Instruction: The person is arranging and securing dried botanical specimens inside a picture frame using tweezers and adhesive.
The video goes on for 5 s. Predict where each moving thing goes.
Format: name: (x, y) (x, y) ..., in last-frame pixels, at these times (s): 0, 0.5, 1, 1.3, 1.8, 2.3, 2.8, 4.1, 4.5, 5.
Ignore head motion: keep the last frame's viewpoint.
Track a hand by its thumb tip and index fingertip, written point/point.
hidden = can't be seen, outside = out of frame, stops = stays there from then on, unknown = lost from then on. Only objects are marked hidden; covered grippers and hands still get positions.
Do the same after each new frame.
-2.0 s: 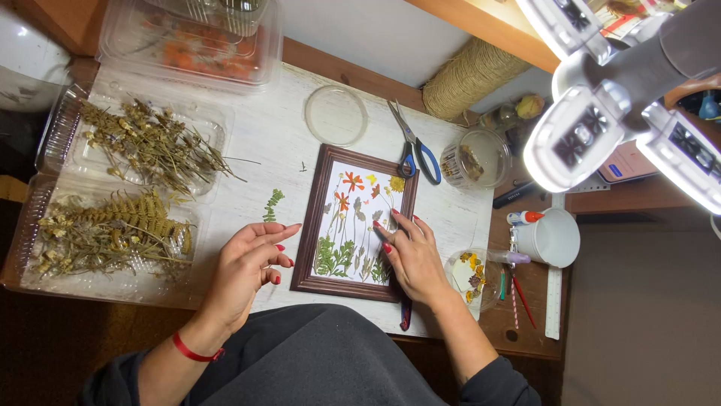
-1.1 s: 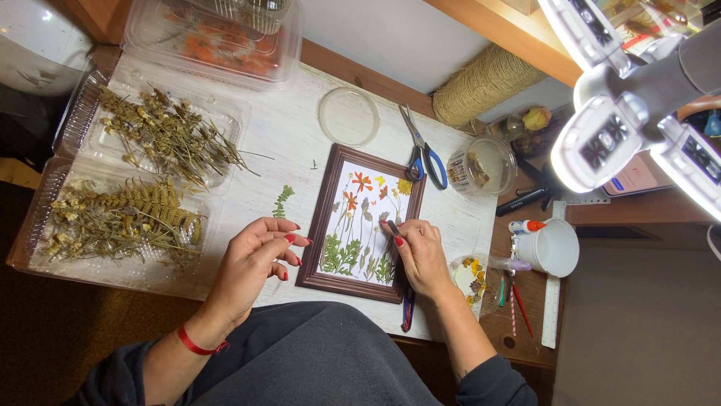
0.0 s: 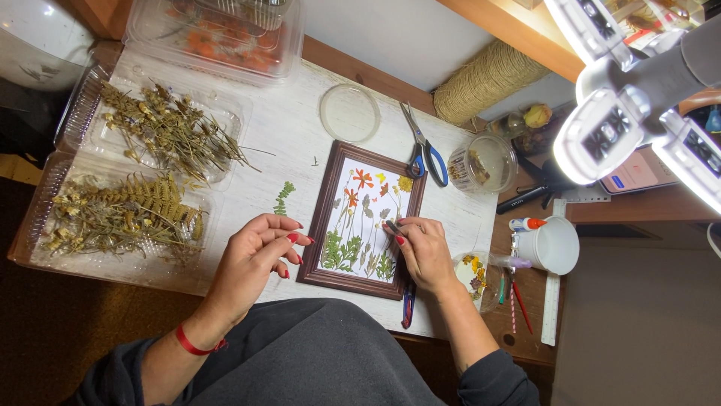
dark metal tweezers: (394, 230) (454, 228) (434, 237) (441, 237) (433, 241) (423, 243) (414, 215) (403, 203) (397, 196) (392, 195)
left hand: (289, 237)/(299, 230) (301, 253)/(299, 259) (363, 292)/(374, 256) (345, 280)/(358, 268) (339, 279)/(353, 268) (347, 279)/(372, 265) (349, 288)/(373, 264) (349, 283)/(368, 269) stops
right hand: (400, 237)/(396, 232) (450, 235)/(447, 236) (429, 242)/(418, 245) (435, 244)/(427, 247) (423, 247)/(424, 239) (411, 251)/(414, 243) (405, 224)/(411, 221) (394, 213)/(401, 214) (386, 206)/(391, 203) (381, 204)/(385, 203)

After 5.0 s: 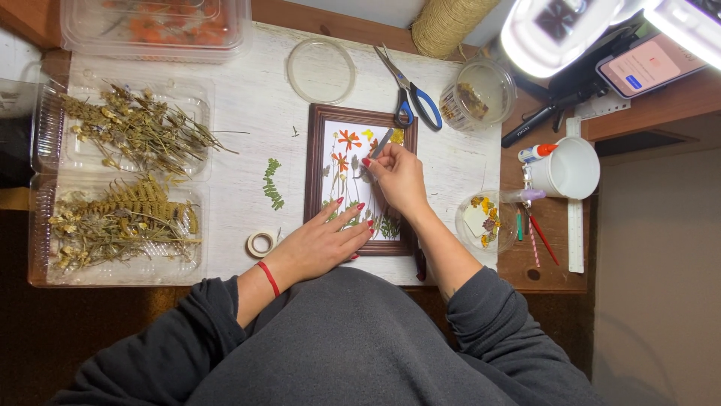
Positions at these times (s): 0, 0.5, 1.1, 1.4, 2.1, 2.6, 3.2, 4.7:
dark metal tweezers: (377, 150) (377, 150) (412, 158) (416, 157) (386, 148) (385, 145) (385, 146) (383, 203)
left hand: (351, 249)/(367, 231) (351, 249)/(366, 232) (349, 251)/(367, 230) (350, 249)/(368, 230) (348, 249)/(366, 233) (350, 256)/(366, 229) (350, 253)/(365, 232) (331, 228)/(336, 216)
right hand: (368, 162)/(372, 160) (367, 162)/(373, 159) (401, 170)/(405, 167) (406, 168)/(408, 165) (381, 162)/(385, 159) (378, 161)/(382, 157) (378, 161)/(381, 159) (375, 219)/(381, 219)

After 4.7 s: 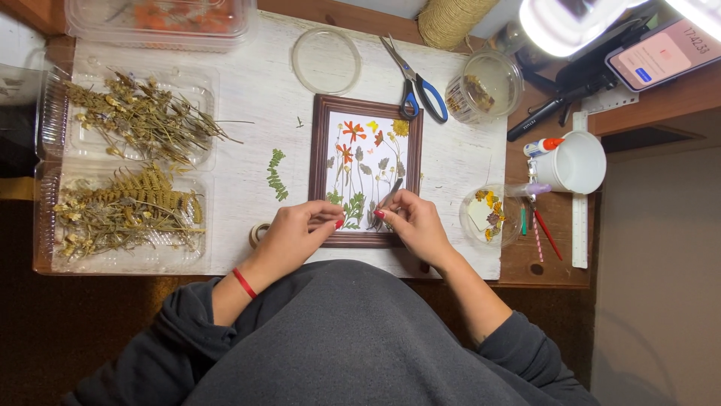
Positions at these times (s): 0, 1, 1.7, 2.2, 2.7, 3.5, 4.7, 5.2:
dark metal tweezers: (389, 197) (408, 163) (393, 126) (395, 147) (382, 166) (356, 158) (378, 157) (380, 154)
left hand: (337, 221)/(341, 210) (271, 197)/(270, 188) (308, 216)/(311, 205) (318, 232)/(326, 221) (321, 234)/(327, 223) (327, 242)/(340, 229) (343, 257)/(347, 227) (345, 258)/(349, 227)
right hand: (380, 214)/(387, 213) (400, 173)/(402, 170) (387, 140)/(396, 139) (387, 161)/(397, 161) (375, 179)/(381, 178) (357, 175)/(365, 171) (371, 170)/(377, 167) (372, 165)/(382, 167)

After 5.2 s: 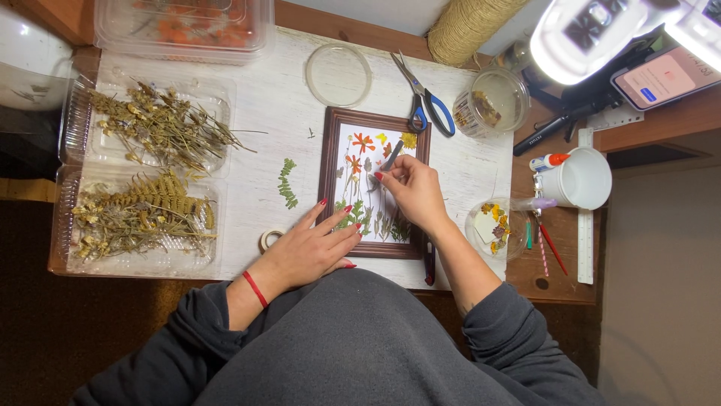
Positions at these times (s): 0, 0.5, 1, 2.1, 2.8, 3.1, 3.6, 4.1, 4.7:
dark metal tweezers: (388, 165) (381, 164) (388, 170) (390, 173) (450, 185) (451, 189) (447, 192) (439, 201) (443, 181)
left hand: (351, 266)/(356, 236) (348, 265)/(353, 236) (349, 265)/(353, 236) (349, 264)/(353, 236) (319, 237)/(320, 228) (286, 238)/(289, 224) (284, 235)/(283, 204) (289, 231)/(287, 199) (288, 232)/(290, 203)
right hand: (380, 176)/(389, 178) (372, 178)/(378, 176) (378, 179)/(386, 180) (380, 182)/(390, 183) (436, 194)/(439, 190) (440, 197)/(440, 191) (434, 202)/(435, 197) (429, 210)/(429, 207) (432, 190)/(434, 188)

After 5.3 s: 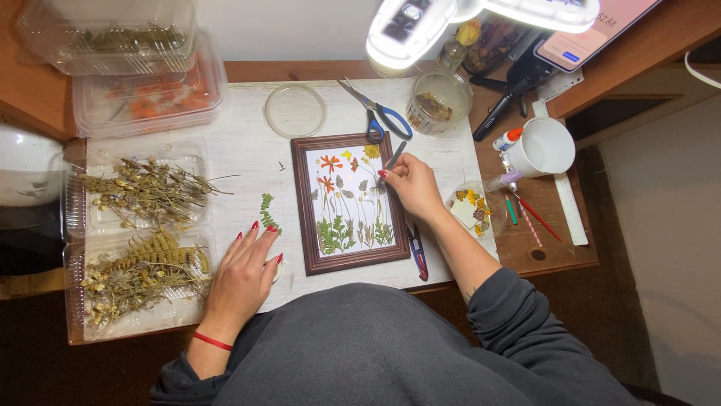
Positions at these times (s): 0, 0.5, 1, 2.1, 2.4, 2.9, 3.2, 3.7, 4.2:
dark metal tweezers: (391, 162) (374, 161) (365, 164) (367, 163) (367, 163) (369, 164) (369, 164) (371, 164) (390, 168)
right hand: (384, 173)/(388, 172) (367, 173)/(375, 171) (364, 178)/(372, 174) (362, 176)/(367, 174) (363, 177)/(368, 173) (363, 176)/(369, 174) (363, 177)/(368, 175) (367, 175)/(372, 173) (381, 182)/(383, 177)

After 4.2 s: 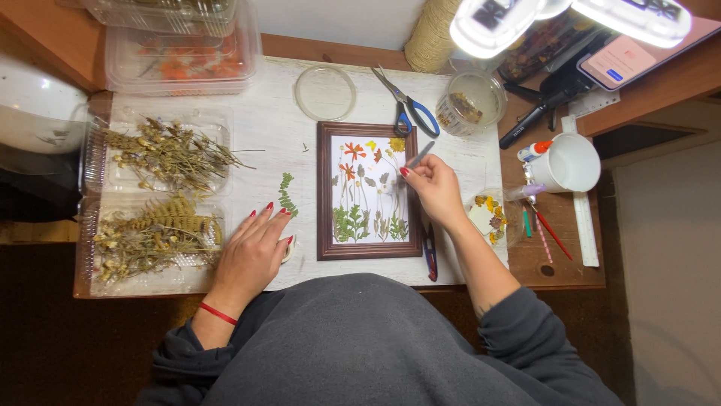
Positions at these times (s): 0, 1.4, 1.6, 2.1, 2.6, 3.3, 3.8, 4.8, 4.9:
dark metal tweezers: (416, 160) (404, 301) (407, 314) (442, 329) (420, 371) (411, 328) (423, 312) (437, 243) (454, 236)
small roll of tape: (286, 251) (353, 318) (362, 317) (379, 340) (376, 334) (371, 319) (377, 313) (382, 291) (379, 285)
left hand: (286, 239)/(286, 216) (353, 333)/(364, 305) (363, 336)/(375, 315) (380, 368)/(396, 329) (382, 369)/(395, 312) (383, 352)/(398, 324) (397, 344)/(411, 318) (390, 304)/(401, 280) (388, 299)/(398, 275)
right hand: (405, 173)/(407, 169) (391, 334)/(387, 315) (393, 345)/(390, 325) (425, 338)/(425, 355) (407, 370)/(405, 362) (401, 333)/(405, 327) (406, 317)/(423, 305) (423, 268)/(419, 270) (446, 249)/(433, 256)

